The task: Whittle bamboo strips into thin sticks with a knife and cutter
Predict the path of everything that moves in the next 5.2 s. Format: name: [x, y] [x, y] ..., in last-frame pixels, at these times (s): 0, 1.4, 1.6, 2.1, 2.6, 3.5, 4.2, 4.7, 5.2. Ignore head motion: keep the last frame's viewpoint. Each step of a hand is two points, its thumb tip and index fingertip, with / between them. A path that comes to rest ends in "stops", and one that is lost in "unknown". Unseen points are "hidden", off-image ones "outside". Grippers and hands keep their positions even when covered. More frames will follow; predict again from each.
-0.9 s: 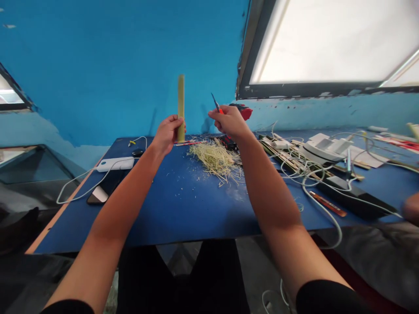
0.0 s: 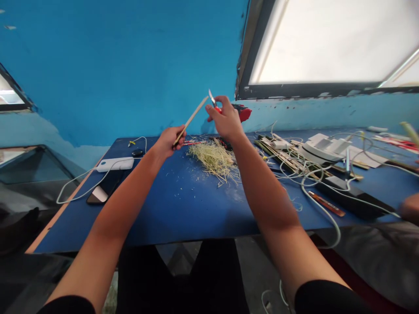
flat bamboo strip: [191, 120] [190, 122] [190, 121] [203, 122] [193, 129] [191, 112] [201, 123] [190, 124] [193, 121]
red utility knife: [217, 106] [197, 128] [197, 127] [221, 119] [224, 129] [198, 127] [224, 116] [226, 127] [233, 112]
left hand: [183, 126]/[184, 134] [185, 127]/[185, 135] [184, 125]/[185, 135] [193, 128]/[190, 140] [187, 132]/[187, 141] [182, 120]/[187, 131] [191, 130]/[191, 141] [182, 130]/[184, 137] [184, 133]/[188, 135]
right hand: [203, 108]/[205, 111] [190, 125]/[203, 137] [192, 124]/[205, 136] [216, 115]/[221, 128] [219, 125]/[226, 137] [193, 126]/[203, 133] [220, 112]/[224, 125] [221, 123]/[225, 133] [217, 104]/[218, 102]

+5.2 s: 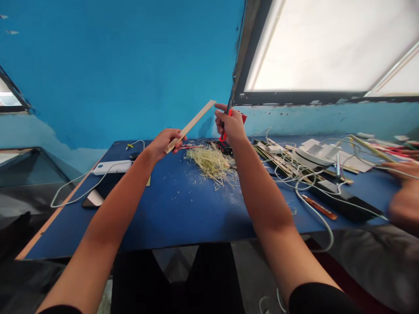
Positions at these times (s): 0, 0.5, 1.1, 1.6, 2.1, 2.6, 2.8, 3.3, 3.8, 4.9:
flat bamboo strip: [190, 126] [191, 129] [170, 120] [188, 129] [185, 113] [180, 111] [180, 110] [181, 108] [184, 107] [203, 127]
red utility knife: [228, 118] [228, 118] [203, 128] [200, 126] [197, 124] [189, 135] [190, 134] [190, 135] [193, 134] [227, 114]
left hand: [181, 137]/[185, 139] [181, 138]/[186, 142] [191, 136]/[189, 136] [182, 127]/[187, 137] [178, 123]/[178, 132] [173, 119]/[174, 129] [174, 118]/[173, 128] [174, 115]/[174, 128] [176, 112]/[175, 127] [195, 129]/[191, 141]
right hand: [213, 110]/[214, 108] [215, 115]/[217, 111] [186, 112]/[184, 123] unknown

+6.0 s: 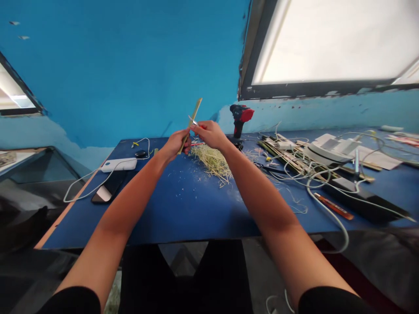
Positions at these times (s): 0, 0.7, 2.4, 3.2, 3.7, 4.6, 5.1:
flat bamboo strip: [191, 126] [191, 112] [197, 125] [196, 127] [193, 124] [188, 135] [185, 141]
red utility knife: [200, 126] [202, 127] [211, 124] [217, 121] [218, 118] [200, 135] [195, 142]
left hand: [190, 131]/[189, 137] [189, 130]/[191, 129] [190, 134]/[193, 130] [189, 134]/[191, 130] [184, 134]/[188, 129] [186, 137]/[182, 148] [183, 145]/[182, 150]
right hand: [190, 125]/[199, 134] [195, 125]/[201, 132] [206, 121]/[211, 131] [212, 117]/[217, 127] [211, 115]/[212, 108] [194, 132]/[202, 140] [191, 140]/[199, 146]

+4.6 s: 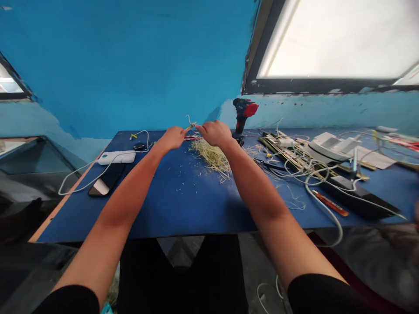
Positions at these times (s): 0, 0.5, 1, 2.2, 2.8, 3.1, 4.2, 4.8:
flat bamboo strip: [189, 128] [186, 134] [177, 115] [180, 120] [180, 113] [181, 113] [180, 118] [179, 122]
red utility knife: [202, 128] [197, 136] [207, 135] [197, 108] [195, 114] [196, 115] [193, 120] [195, 120]
left hand: [188, 130]/[183, 142] [184, 139]/[183, 144] [177, 113]/[174, 126] [185, 106]/[188, 103] [186, 109]/[185, 122] [186, 109]/[183, 124] [185, 114]/[180, 130] [186, 115]/[184, 127]
right hand: [196, 125]/[203, 134] [192, 133]/[200, 140] [204, 133]/[208, 143] [192, 105]/[197, 118] [188, 112]/[194, 122] [188, 112]/[196, 122] [188, 117]/[193, 127] [190, 115]/[194, 126]

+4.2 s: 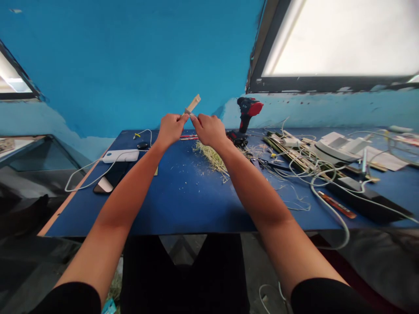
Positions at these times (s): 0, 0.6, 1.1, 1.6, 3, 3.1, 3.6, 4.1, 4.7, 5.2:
flat bamboo strip: [183, 117] [183, 122] [180, 127] [181, 124] [183, 127] [183, 127] [180, 131] [180, 137] [188, 137] [189, 116]
red utility knife: [196, 120] [198, 119] [197, 121] [199, 120] [197, 125] [197, 125] [199, 123] [214, 124] [213, 118] [200, 117]
left hand: [189, 113]/[183, 129] [190, 114]/[187, 127] [190, 115]/[189, 124] [190, 113]/[185, 128] [190, 119]/[182, 133] [190, 120]/[184, 134] [190, 121]/[183, 141] [188, 122]/[189, 134] [195, 124]/[195, 135] [189, 113]/[188, 128]
right hand: [191, 116]/[196, 126] [193, 114]/[197, 125] [190, 117]/[195, 127] [193, 116]/[196, 126] [191, 122]/[195, 133] [191, 122]/[195, 133] [197, 116]/[199, 131] [215, 102]/[209, 115] [201, 110]/[205, 114] [199, 114]/[199, 125]

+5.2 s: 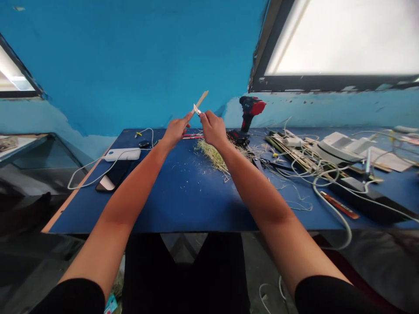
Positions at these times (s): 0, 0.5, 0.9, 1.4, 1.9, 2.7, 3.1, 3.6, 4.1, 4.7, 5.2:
flat bamboo strip: [191, 115] [193, 111] [192, 110] [194, 107] [193, 109] [192, 106] [192, 107] [191, 107] [190, 107] [189, 108] [191, 111]
left hand: [191, 112]/[190, 127] [194, 117]/[185, 129] [194, 113]/[177, 129] [192, 114]/[188, 123] [195, 114]/[188, 124] [196, 110]/[189, 124] [195, 109]/[188, 124] [194, 111]/[188, 123] [194, 111]/[186, 123] [196, 111]/[181, 125] [195, 113]/[182, 128]
right hand: [201, 113]/[200, 124] [196, 120]/[199, 129] [197, 117]/[201, 121] [200, 116]/[218, 80] [196, 117]/[205, 85] [199, 115]/[208, 82] [199, 116]/[207, 83] [199, 118]/[207, 85] [196, 117]/[207, 87] [196, 115]/[204, 128] [197, 117]/[203, 129]

